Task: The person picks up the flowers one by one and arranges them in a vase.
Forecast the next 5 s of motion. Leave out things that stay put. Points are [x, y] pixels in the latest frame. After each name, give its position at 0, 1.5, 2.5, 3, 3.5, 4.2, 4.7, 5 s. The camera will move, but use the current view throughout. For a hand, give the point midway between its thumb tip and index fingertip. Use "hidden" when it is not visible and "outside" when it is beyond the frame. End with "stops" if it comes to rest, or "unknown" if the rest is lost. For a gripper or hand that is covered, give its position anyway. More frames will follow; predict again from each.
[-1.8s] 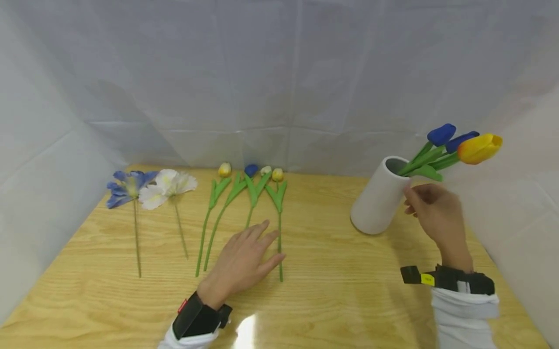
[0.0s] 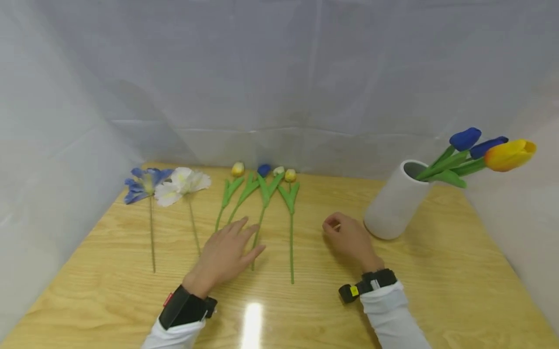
pale yellow tulip: [292, 212] [291, 213] [312, 199] [344, 180] [414, 144] [518, 118] [555, 115] [558, 115]
left hand: [254, 234] [237, 236] [247, 235] [258, 234] [267, 236] [277, 237] unknown
right hand: [315, 223] [287, 219] [305, 204] [333, 190] [388, 172] [465, 149] [504, 129] [509, 126]

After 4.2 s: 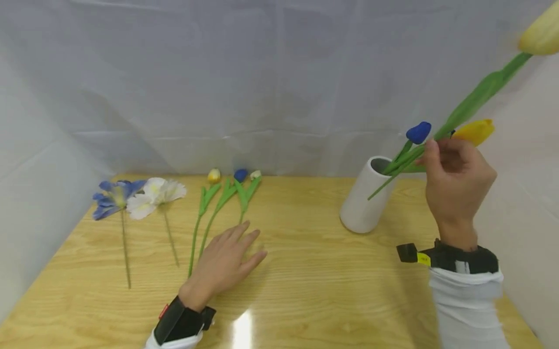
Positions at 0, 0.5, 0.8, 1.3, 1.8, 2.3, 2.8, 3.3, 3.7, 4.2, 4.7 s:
pale yellow tulip: [459, 116] [488, 112] [491, 112] [456, 129] [436, 149] [420, 157] [414, 161] stops
right hand: [419, 145] [450, 126] [454, 123] [422, 145] [405, 162] [390, 171] [384, 177] [381, 190] [373, 199] [359, 210] [351, 216]

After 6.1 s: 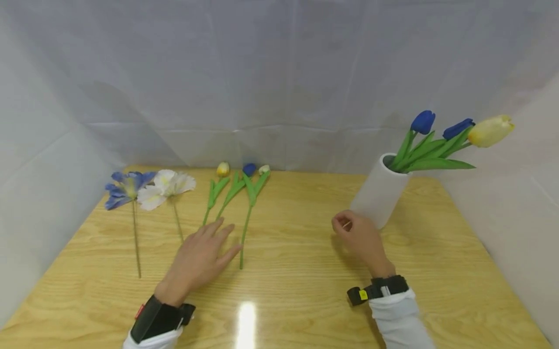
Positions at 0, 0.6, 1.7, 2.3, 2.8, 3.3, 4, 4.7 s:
white tulip: [252, 206] [252, 206] [252, 206] [250, 204] [251, 204] [255, 204] [280, 173] [384, 125]
left hand: [232, 233] [217, 232] [195, 238] [193, 240] [194, 241] [196, 241] [206, 237] [234, 233]
right hand: [324, 220] [291, 218] [251, 215] [240, 215] [244, 217] [249, 216] [271, 186] [360, 147]

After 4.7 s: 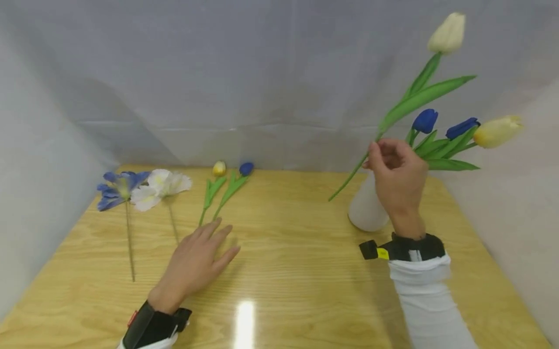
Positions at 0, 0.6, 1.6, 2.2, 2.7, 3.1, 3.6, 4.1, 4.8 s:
white tulip: [386, 124] [493, 109] [478, 122] [436, 149] [428, 153] stops
left hand: [230, 235] [244, 235] [246, 235] [246, 235] [270, 234] [295, 232] unknown
right hand: [360, 147] [448, 129] [438, 142] [408, 161] [393, 171] [392, 172] [391, 175] [380, 190] [309, 207]

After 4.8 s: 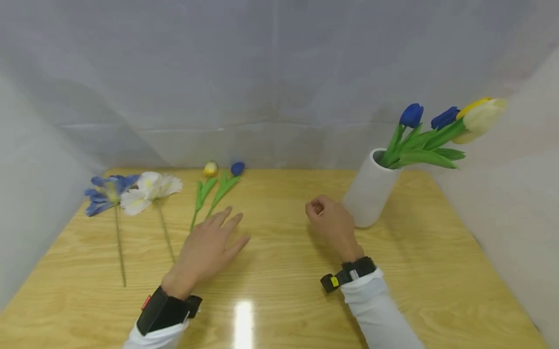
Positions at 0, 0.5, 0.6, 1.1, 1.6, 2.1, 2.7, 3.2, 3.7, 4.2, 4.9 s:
blue tulip: [213, 206] [213, 206] [213, 206] [213, 206] [213, 206] [212, 205] [215, 205] [220, 204] [234, 207] [261, 190] [305, 174]
left hand: [239, 224] [197, 230] [192, 231] [173, 236] [162, 241] [162, 242] [164, 242] [168, 242] [179, 237] [204, 233] [236, 230]
right hand: [301, 205] [265, 208] [259, 210] [227, 213] [211, 216] [209, 216] [210, 215] [213, 217] [226, 214] [252, 202] [292, 189]

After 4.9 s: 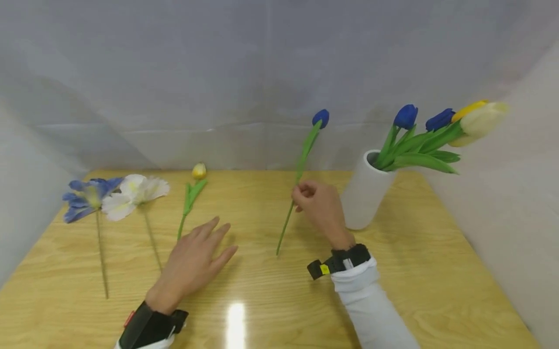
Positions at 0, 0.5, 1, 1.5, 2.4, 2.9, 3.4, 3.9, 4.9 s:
blue tulip: [299, 176] [326, 175] [348, 165] [385, 144] [484, 108] [474, 113] [429, 137] [415, 154] [401, 165]
left hand: [227, 235] [247, 233] [250, 233] [262, 227] [271, 223] [278, 225] [278, 228] [277, 229] [272, 231]
right hand: [286, 191] [310, 192] [330, 185] [359, 166] [436, 131] [427, 138] [391, 156] [373, 166] [373, 168]

